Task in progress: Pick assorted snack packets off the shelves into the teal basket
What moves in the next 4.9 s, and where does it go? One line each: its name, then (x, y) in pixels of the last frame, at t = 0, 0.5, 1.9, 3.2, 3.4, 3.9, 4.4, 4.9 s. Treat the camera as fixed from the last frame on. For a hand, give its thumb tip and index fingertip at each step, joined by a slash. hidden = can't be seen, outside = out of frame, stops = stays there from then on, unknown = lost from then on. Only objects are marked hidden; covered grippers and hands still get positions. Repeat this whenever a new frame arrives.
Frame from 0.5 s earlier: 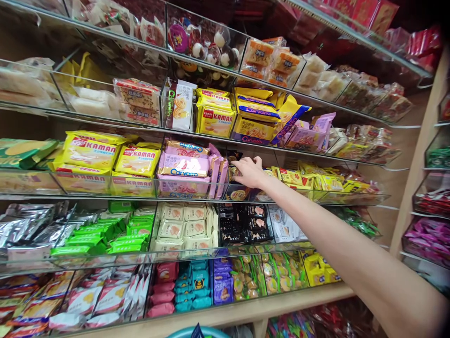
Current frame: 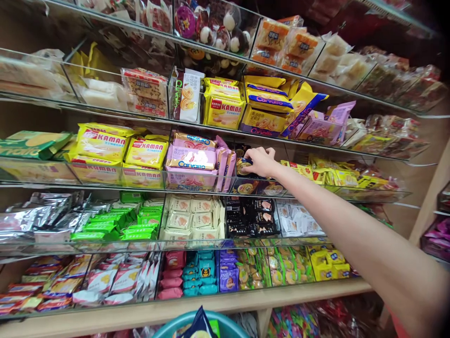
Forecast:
navy and gold butter cookie packet: (245, 166) (261, 153) outside outside outside outside outside outside
right hand: (242, 168)/(245, 162) (258, 156)/(268, 152) outside outside outside outside outside outside

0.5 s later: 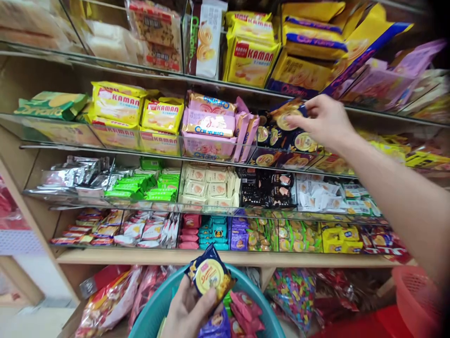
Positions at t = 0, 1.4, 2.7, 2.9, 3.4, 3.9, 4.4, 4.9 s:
navy and gold butter cookie packet: (288, 116) (243, 332) outside outside outside outside outside outside
left hand: (217, 285)/(206, 271) (227, 320)/(215, 315) outside outside outside outside outside unknown
right hand: (284, 120)/(296, 115) outside/(239, 302) outside outside outside outside outside outside

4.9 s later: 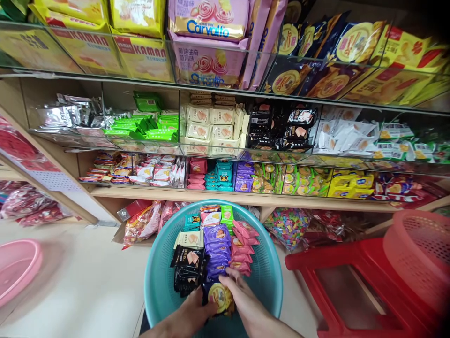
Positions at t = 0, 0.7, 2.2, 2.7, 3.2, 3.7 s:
navy and gold butter cookie packet: (219, 298) (221, 303) (227, 304) stops
right hand: (222, 275)/(223, 268) (227, 280)/(225, 283) (229, 271)/(223, 273) (231, 270)/(224, 272) (232, 271)/(223, 276) (230, 272)/(222, 278)

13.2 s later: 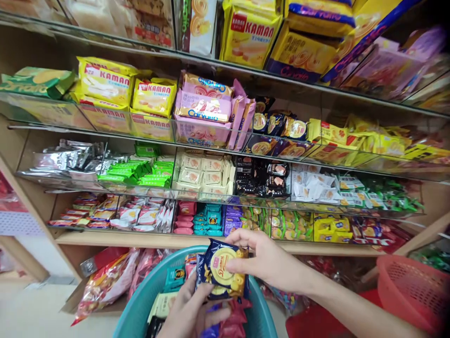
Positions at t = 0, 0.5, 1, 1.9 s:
stack of navy and gold cookie packets: (224, 269) (210, 305) outside outside
left hand: (216, 275)/(214, 262) (192, 297)/(208, 292) outside outside
right hand: (225, 264)/(224, 249) (211, 300)/(204, 282) outside/(213, 337) outside

